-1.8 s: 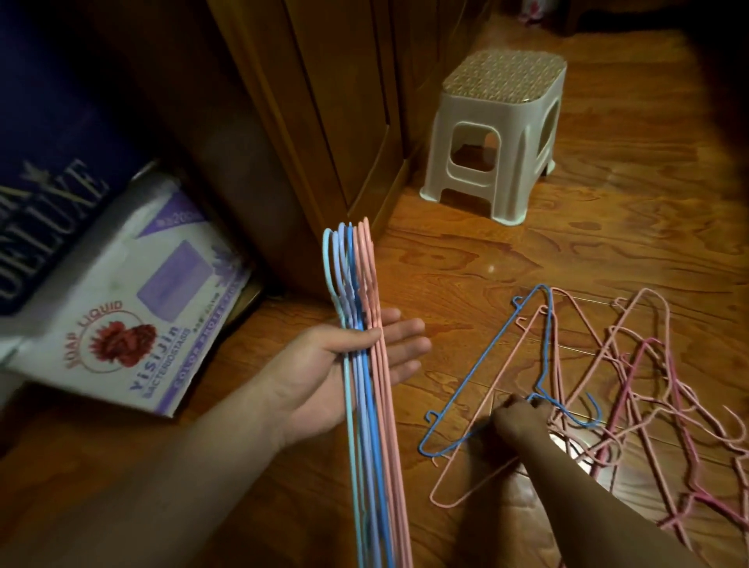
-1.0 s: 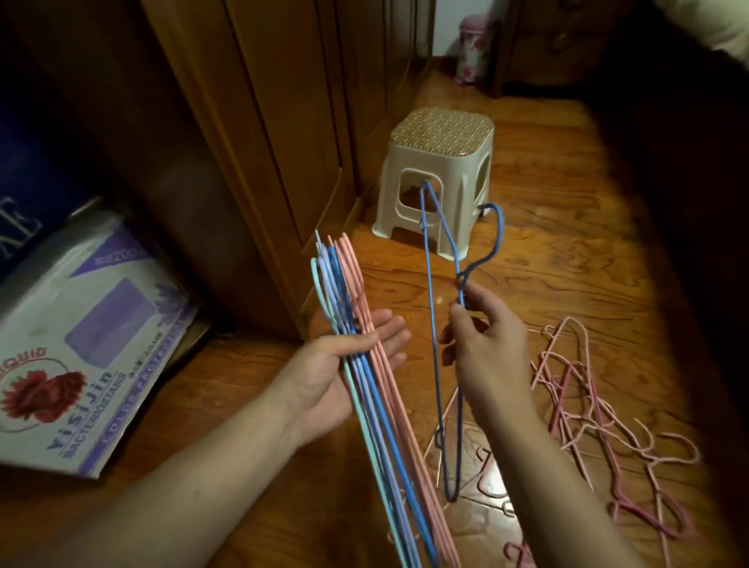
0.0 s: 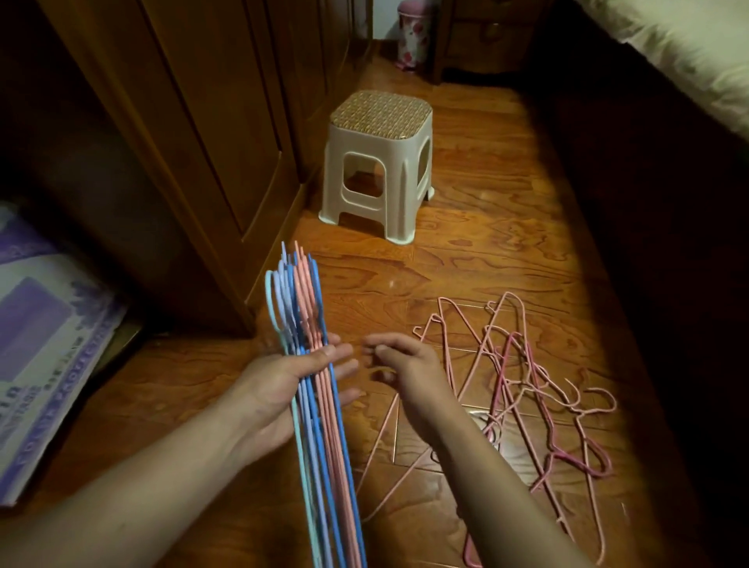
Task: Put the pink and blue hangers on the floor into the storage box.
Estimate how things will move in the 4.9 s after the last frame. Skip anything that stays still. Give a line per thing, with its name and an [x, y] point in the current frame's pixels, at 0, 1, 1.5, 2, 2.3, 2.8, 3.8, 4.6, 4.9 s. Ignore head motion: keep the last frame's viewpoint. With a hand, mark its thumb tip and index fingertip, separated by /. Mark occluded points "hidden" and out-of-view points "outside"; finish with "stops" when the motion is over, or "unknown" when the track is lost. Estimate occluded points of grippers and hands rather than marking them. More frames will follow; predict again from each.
bundle of pink and blue hangers: [316, 398] [292, 399] [312, 403] [314, 397] [316, 392] [315, 419] [296, 401] [308, 380] [315, 387]
blue hanger: [338, 404] [314, 410] [330, 408] [331, 402] [334, 397] [334, 427] [317, 407] hidden hidden
light pink hanger: [407, 427] [373, 384] [328, 386] [325, 393] [331, 388] [348, 426] hidden hidden hidden
light pink hanger: [491, 357] [491, 357] [491, 357] [491, 357] [491, 357] [490, 377] [401, 302] [330, 384] [341, 392]
left hand: [339, 353]/[348, 339] [314, 355]/[325, 345] [340, 379]/[351, 365] [340, 374]/[352, 356] [340, 375]/[350, 358] [338, 385]/[346, 371] [309, 347]/[320, 332] [318, 326]/[327, 313] [331, 326]/[341, 323]
right hand: [377, 356]/[365, 349] [420, 313]/[421, 307] [351, 277]/[351, 266] [332, 287]/[324, 268] [338, 284]/[326, 270] [468, 452]/[467, 437] [386, 354]/[382, 330] [325, 386]/[305, 390] [340, 399]/[322, 413]

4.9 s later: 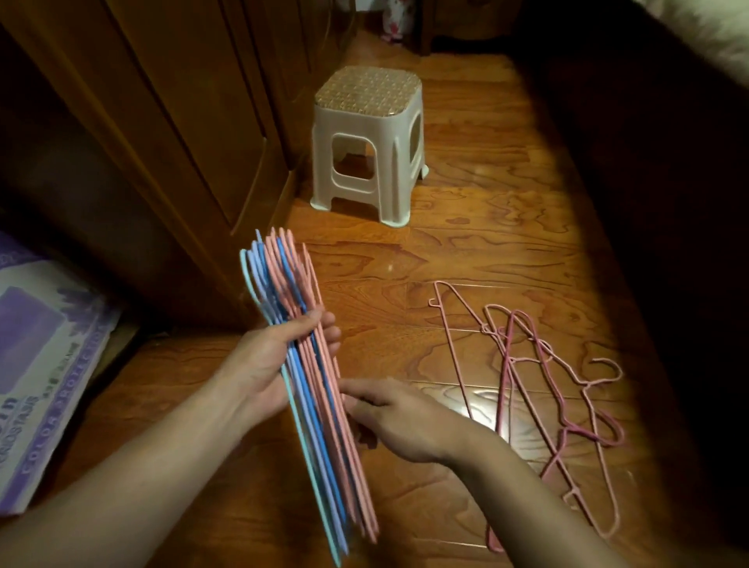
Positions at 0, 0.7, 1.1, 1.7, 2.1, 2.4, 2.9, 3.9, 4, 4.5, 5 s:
bundle of pink and blue hangers: [311, 381] [349, 397] [338, 395] [309, 386] [323, 392] [334, 409] [330, 411] [292, 389] [293, 388] [307, 388] [318, 403]
light pink hanger: [335, 386] [385, 407] hidden hidden hidden hidden hidden hidden hidden hidden hidden
dark pink hanger: [532, 422] [532, 427] [465, 391] [313, 368] [334, 371] [382, 419] [381, 422] [295, 395] [293, 395] [313, 389] [334, 410]
light pink hanger: [562, 416] [562, 416] [562, 416] [562, 416] [562, 416] [562, 416] [562, 418] [289, 387] [293, 391] [312, 396] [339, 417]
left hand: [323, 317]/[334, 313] [377, 361]/[382, 348] [365, 355]/[371, 345] [320, 332]/[333, 315] [335, 332]/[340, 317] [354, 362]/[359, 348] [350, 359]/[354, 348] [294, 329]/[304, 313] [297, 330]/[307, 318] [323, 333]/[335, 334] [335, 361]/[345, 355]
right hand: [337, 392]/[320, 407] [531, 478]/[541, 482] [441, 381]/[438, 387] [341, 379]/[318, 330] [328, 379]/[318, 370] [496, 390]/[501, 377] [547, 505]/[580, 501] [335, 410]/[316, 392] [331, 414]/[318, 403] [322, 404]/[306, 392] [408, 355]/[404, 376]

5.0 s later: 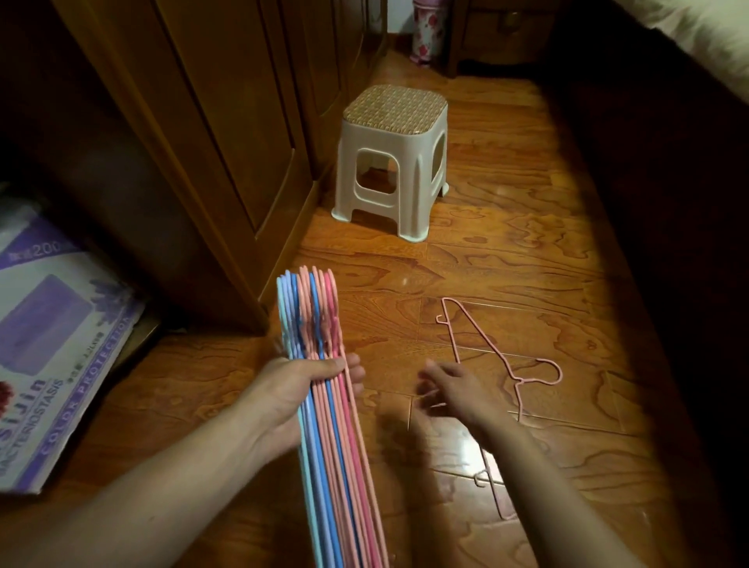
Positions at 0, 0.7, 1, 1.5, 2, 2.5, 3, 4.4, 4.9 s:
bundle of pink and blue hangers: [330, 410] [298, 410] [301, 382] [307, 368] [336, 394] [330, 403] outside hidden hidden
dark pink hanger: [351, 416] [318, 422] [323, 391] [326, 371] [354, 417] [352, 434] hidden hidden hidden
light pink hanger: [359, 422] [322, 427] hidden hidden hidden hidden hidden hidden hidden
light pink hanger: [487, 392] [442, 334] [387, 282] [325, 352] [362, 392] [357, 388] hidden hidden hidden
left hand: [350, 369]/[360, 365] [321, 351]/[329, 357] [311, 320]/[319, 318] [302, 306]/[318, 307] [353, 356]/[363, 352] [350, 354]/[360, 348] unknown
right hand: [421, 370]/[415, 391] [454, 390]/[449, 368] [404, 385]/[397, 356] [376, 458]/[339, 426] [351, 382]/[349, 319] [343, 312]/[328, 292] unknown

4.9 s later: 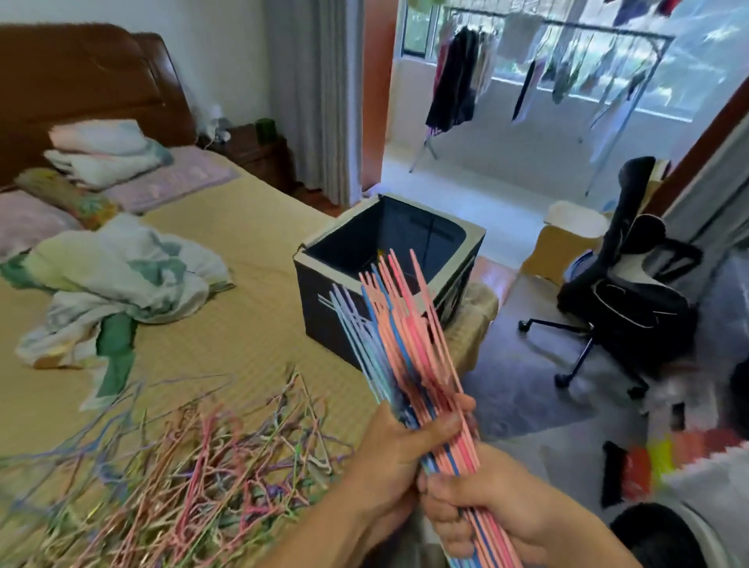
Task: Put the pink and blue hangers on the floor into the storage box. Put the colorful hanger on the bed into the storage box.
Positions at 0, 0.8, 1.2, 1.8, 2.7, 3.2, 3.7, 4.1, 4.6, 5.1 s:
bundle of pink and blue hangers: [424, 404] [371, 251] [371, 254] [368, 246] stops
light green hanger: hidden hidden hidden hidden [233, 493] [239, 489] [148, 492] [75, 510] outside outside
pale pink hanger: hidden hidden hidden hidden hidden hidden hidden hidden [236, 450] [276, 456]
left hand: [468, 423]/[469, 408] [373, 313]/[362, 311] [359, 317]/[349, 316] [306, 380]/[305, 376] outside outside [171, 522]/[162, 497] [103, 532]/[75, 500] outside outside
right hand: [417, 482]/[434, 488] [384, 264]/[384, 266] [384, 273]/[386, 274] [332, 264]/[320, 262] [282, 530]/[283, 538] [289, 516]/[281, 529] [130, 530]/[121, 517] [44, 516]/[37, 540] [258, 534]/[259, 544] [318, 495]/[314, 494]

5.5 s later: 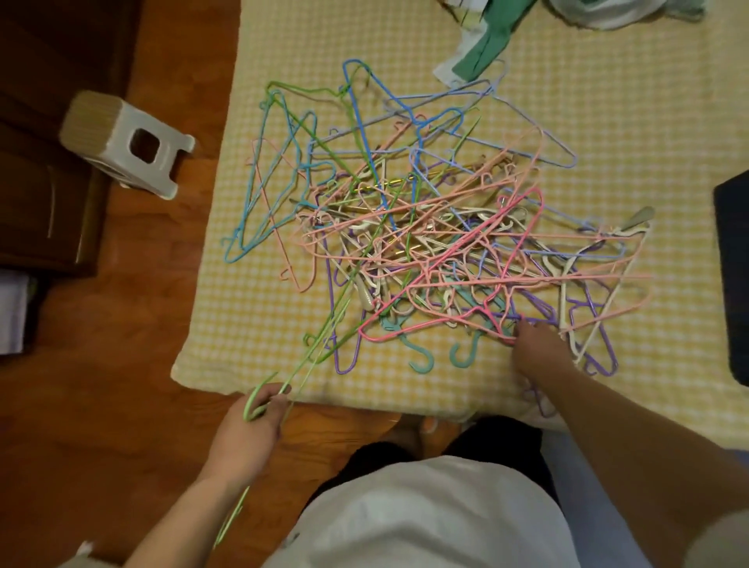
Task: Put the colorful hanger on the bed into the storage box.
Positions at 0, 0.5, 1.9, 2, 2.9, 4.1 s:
light green hanger: [283, 404] [301, 357] [326, 295] [332, 285] [250, 303] [228, 377]
pale pink hanger: [538, 302] [604, 314] [489, 265] [523, 257] [404, 201] [223, 377]
left hand: [281, 390]/[294, 388] [290, 344]/[302, 345] [354, 252]/[367, 216] [337, 247]/[359, 227] [243, 246]/[259, 250] [237, 353]/[244, 353]
right hand: [524, 341]/[521, 333] [575, 358]/[574, 365] [542, 232]/[582, 182] [577, 204]/[559, 220] [506, 204]/[502, 208] [425, 263]/[425, 255]

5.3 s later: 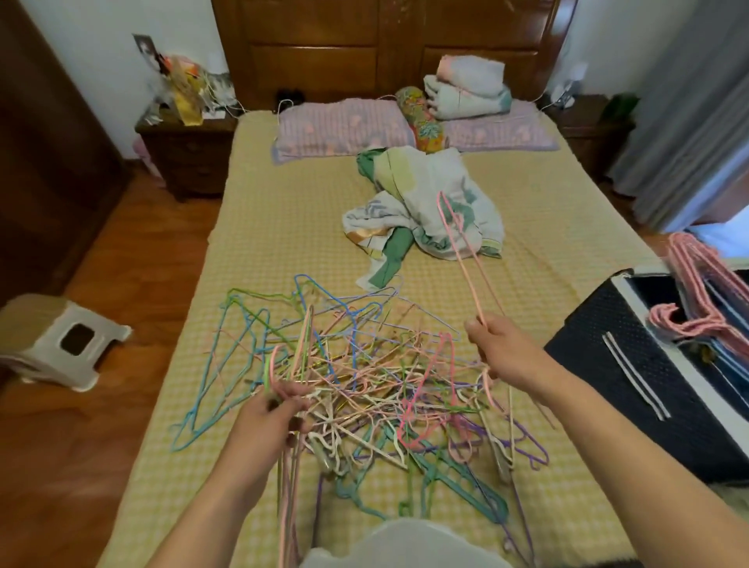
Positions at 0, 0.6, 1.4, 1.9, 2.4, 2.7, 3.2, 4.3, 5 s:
light green hanger: [287, 422] [248, 425] [273, 441] [283, 442] [257, 517] [282, 525] [300, 527] [334, 466] [339, 423]
pale pink hanger: [290, 427] [253, 431] [282, 441] [290, 448] [263, 516] [287, 523] [305, 525] [339, 465] [343, 436]
pale pink hanger: [486, 310] [414, 369] [331, 421] [299, 454] [272, 514] [298, 520] [319, 521] [355, 469] [354, 431]
hot pink hanger: [433, 398] [433, 398] [433, 398] [433, 398] [433, 398] [454, 372] [455, 374] [556, 370] [446, 431]
left hand: [302, 401]/[309, 394] [259, 394]/[268, 383] [297, 389]/[309, 363] [302, 422]/[310, 404] [273, 503]/[275, 504] [295, 515]/[301, 522] [312, 500]/[316, 510] [351, 445]/[355, 449] [350, 373]/[354, 348]
right hand: [464, 319]/[473, 343] [428, 349]/[413, 330] [317, 377]/[310, 354] [349, 401]/[359, 373] [471, 428]/[472, 431] [459, 418]/[454, 422] [469, 428]/[469, 426] [558, 445]/[553, 435] [398, 343]/[401, 334]

